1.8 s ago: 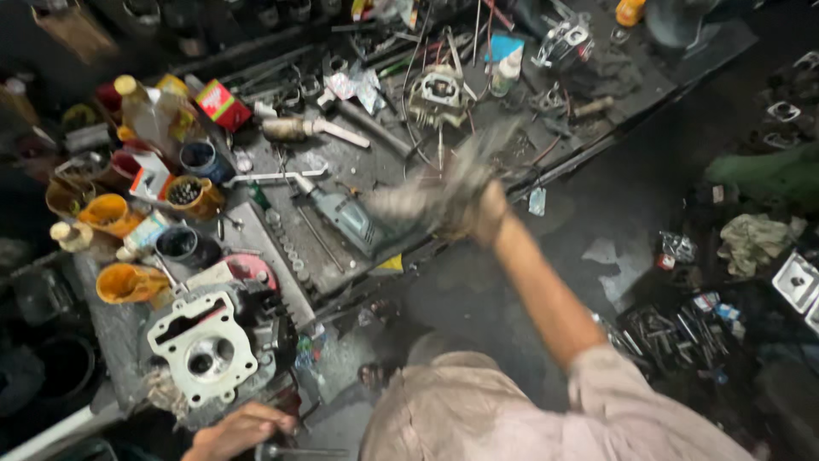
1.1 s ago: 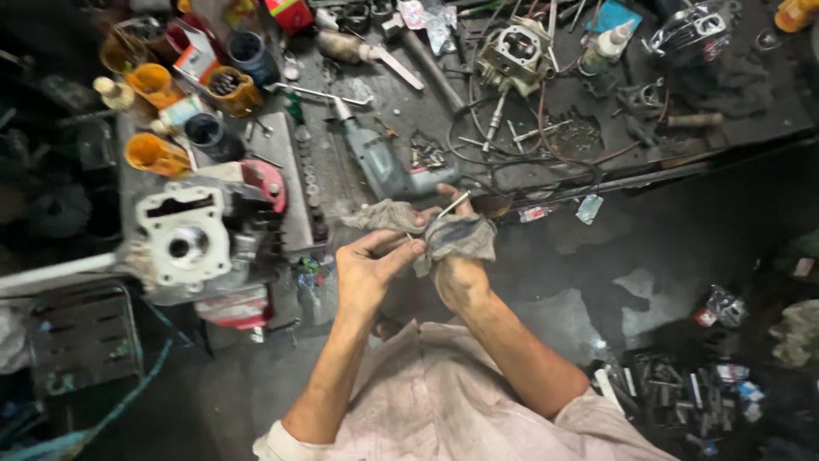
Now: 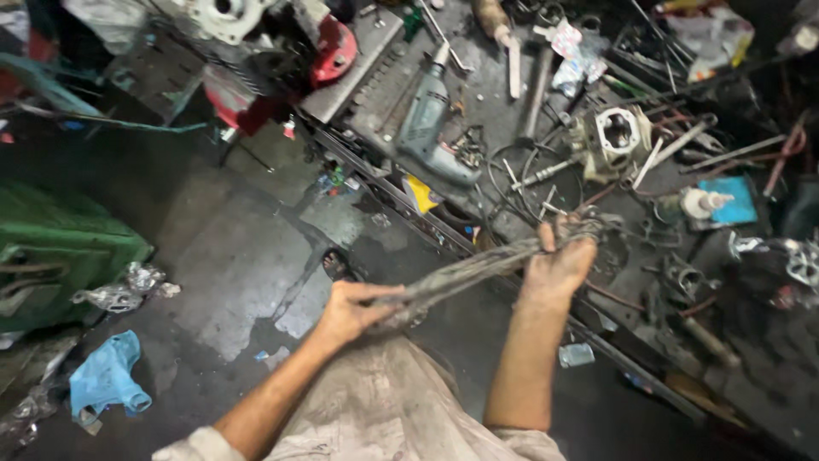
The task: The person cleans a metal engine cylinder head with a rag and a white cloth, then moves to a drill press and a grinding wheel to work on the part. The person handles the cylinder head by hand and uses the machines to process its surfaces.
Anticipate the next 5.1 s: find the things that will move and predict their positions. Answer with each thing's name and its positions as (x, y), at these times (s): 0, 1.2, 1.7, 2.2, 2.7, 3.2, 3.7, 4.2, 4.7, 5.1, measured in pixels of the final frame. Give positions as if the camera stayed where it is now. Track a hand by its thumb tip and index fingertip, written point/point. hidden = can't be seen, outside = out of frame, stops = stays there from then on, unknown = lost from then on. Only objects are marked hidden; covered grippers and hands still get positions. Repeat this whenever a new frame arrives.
dirty grey rag: (480, 266) (371, 176) (395, 121) (322, 152) (327, 166) (429, 159) (418, 207) (354, 201) (333, 153) (288, 80)
metal engine valve: (390, 300) hidden (289, 139) (302, 149) (296, 152) (353, 123) (365, 10) (364, 15) (364, 15) hidden
left hand: (393, 307)/(399, 286) (306, 198)/(298, 189) (242, 159)/(235, 160) (281, 184)/(269, 165) (277, 187)/(268, 172) (350, 110)/(348, 98) outside (349, 169)/(349, 177) (367, 180)/(373, 183) (306, 147)/(318, 127)
right hand: (587, 217)/(585, 216) (353, 189)/(369, 166) (422, 101)/(397, 94) (356, 172)/(332, 163) (321, 199)/(331, 185) (469, 156)/(468, 149) (475, 241)/(457, 221) (395, 245)/(409, 240) (236, 45)/outside outside

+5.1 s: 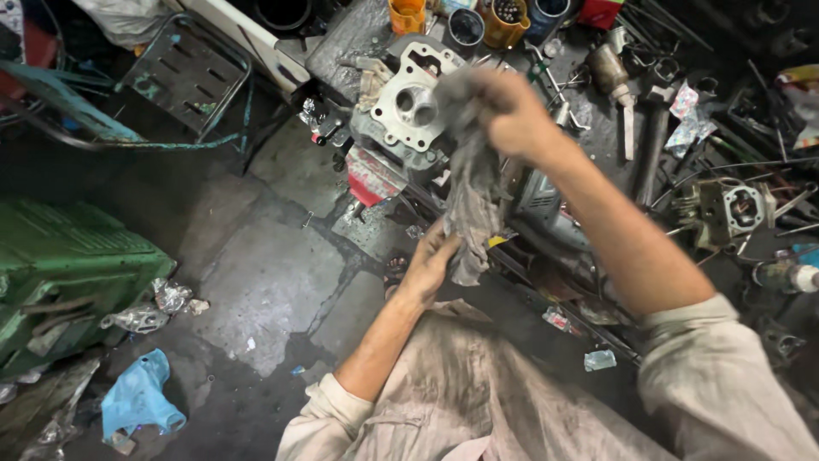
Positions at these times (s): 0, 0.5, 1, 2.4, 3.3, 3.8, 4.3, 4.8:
dirty grey rag: (471, 186) (463, 191) (487, 238) (466, 188) (484, 172) (480, 168) (461, 186) (441, 194)
left hand: (460, 239)/(467, 213) (455, 235)/(462, 213) (480, 236)/(489, 217) (439, 253)/(426, 218) (477, 242)/(478, 252) (457, 242)/(465, 244) (478, 246)/(478, 251) (462, 206)/(481, 205)
right hand: (467, 117)/(438, 90) (471, 130)/(443, 116) (482, 166)/(487, 148) (506, 156)/(503, 160) (497, 140)/(467, 115) (480, 144)/(462, 118) (459, 163)/(454, 134) (490, 207)/(467, 172)

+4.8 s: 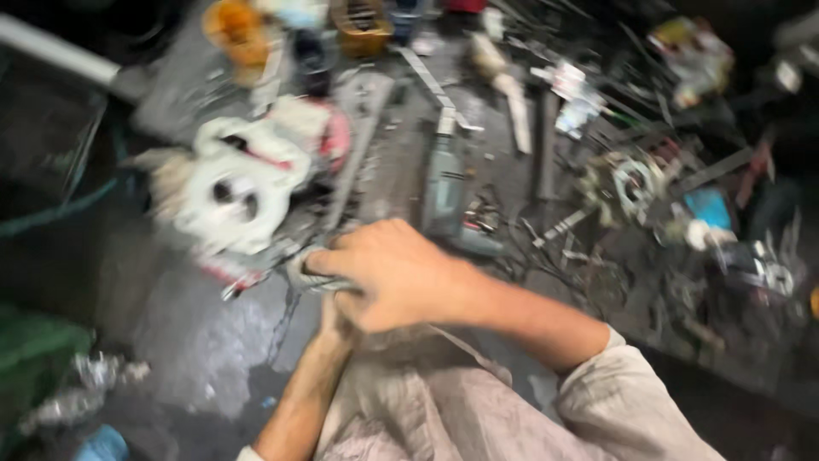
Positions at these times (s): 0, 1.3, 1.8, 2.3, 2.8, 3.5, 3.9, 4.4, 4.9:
white cloth with colourful print: hidden (543, 336) (478, 286) (381, 270) (371, 254) (375, 218) (363, 240) (354, 228) (370, 224)
left hand: (354, 257)/(376, 247) (581, 327)/(563, 286) (463, 333)/(463, 302) (413, 264)/(422, 271) (405, 287)/(418, 255) (383, 273)/(404, 241) (382, 260)/(406, 260) (371, 269)/(402, 266) (355, 282)/(385, 260)
right hand: (353, 298)/(319, 263) (564, 268)/(548, 257) (548, 312)/(476, 275) (301, 240)/(306, 221) (305, 232)/(306, 218) (306, 210)/(316, 205) (318, 215)/(310, 201) (324, 197)/(275, 184) (333, 176)/(296, 154)

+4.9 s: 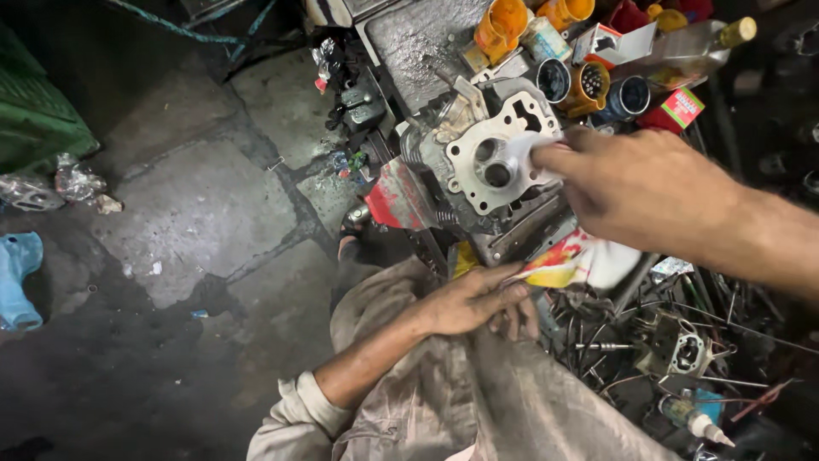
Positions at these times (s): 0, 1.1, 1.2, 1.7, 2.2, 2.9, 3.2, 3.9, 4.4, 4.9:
white cloth with colourful print: (576, 256) (496, 262) (535, 321) (540, 344) (544, 400) (531, 333) (509, 321) (501, 297) (524, 299) (525, 285)
metal engine valve: (555, 144) (555, 144) (555, 144) (555, 144) (564, 153) (609, 358) (627, 373) (611, 348) (603, 333) (620, 349)
left hand: (524, 291)/(545, 289) (509, 302)/(523, 299) (511, 297)/(529, 280) (549, 232)/(551, 193) (583, 162)/(586, 157) (619, 381)/(641, 391) (635, 397)/(663, 408) (609, 378)/(649, 376) (592, 334)/(633, 332) (609, 348)/(640, 353)
right hand: (582, 201)/(552, 161) (496, 248)/(493, 232) (521, 303)/(500, 294) (617, 409)/(609, 379) (601, 386)/(585, 376) (575, 331)/(565, 322) (545, 344)/(536, 335) (552, 372)/(539, 351) (583, 312)/(571, 282) (585, 322)/(577, 301)

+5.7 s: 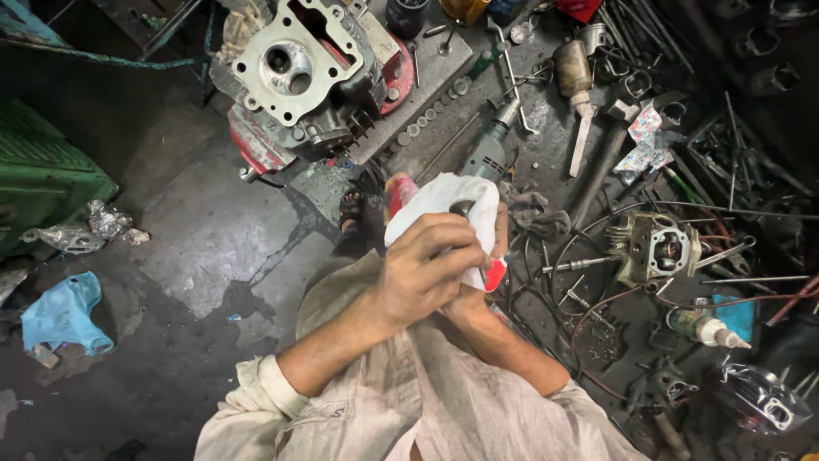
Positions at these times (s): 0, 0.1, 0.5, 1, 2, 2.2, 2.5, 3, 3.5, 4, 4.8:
white cloth with colourful print: (445, 215) (449, 216) (451, 204) (426, 239) (587, 158) (573, 142) stops
metal engine valve: (466, 224) (465, 222) (450, 240) (417, 222) (248, 210) (316, 238) (316, 211) (297, 66) (280, 68) hidden hidden
left hand: (462, 275)/(479, 255) (459, 277)/(475, 256) (469, 321)/(475, 297) (413, 254)/(418, 253) (215, 240)/(201, 197) (294, 260)/(300, 220) (263, 256)/(272, 193) (310, 233)/(307, 223) (312, 224)/(325, 214) (300, 181)/(321, 162) (298, 114)/(333, 96)
right hand: (463, 241)/(468, 231) (465, 247)/(468, 235) (448, 232)/(429, 218) (452, 194)/(411, 185) (602, 167)/(595, 145) (465, 229)/(440, 169) (354, 217)/(317, 132) (318, 59)/(314, 21) (293, 82)/(275, 58) (312, 107)/(256, 55) (311, 123)/(257, 64)

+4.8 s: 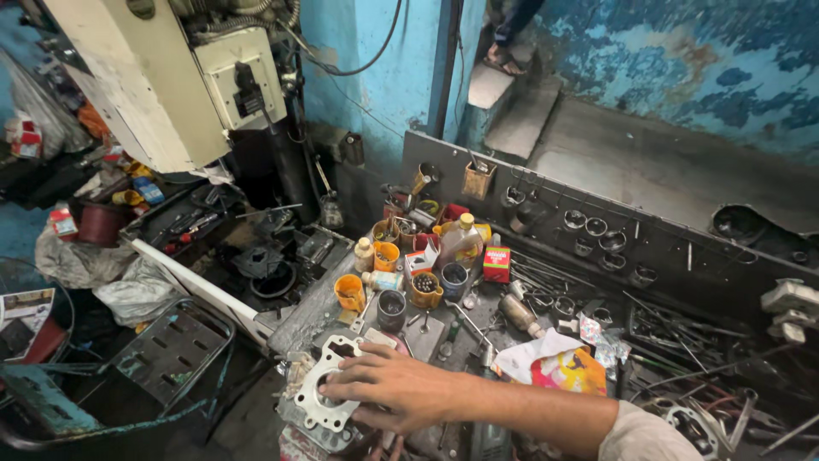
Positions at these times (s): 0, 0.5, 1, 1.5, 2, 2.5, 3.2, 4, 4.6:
metal engine valve: hidden hidden hidden (322, 390) (316, 389) (318, 391) (354, 393) (324, 392) (360, 395)
left hand: (329, 420)/(352, 393) (329, 413)/(347, 381) outside/(352, 427) outside outside/(346, 460) outside outside/(351, 419) outside/(345, 454) outside/(350, 450)
right hand: (362, 424)/(325, 396) (360, 427)/(320, 394) (354, 416)/(324, 387) (353, 411)/(319, 377) (348, 411)/(317, 371) (347, 409)/(316, 375) (359, 385)/(329, 350) (354, 416)/(323, 386) (344, 414)/(319, 384)

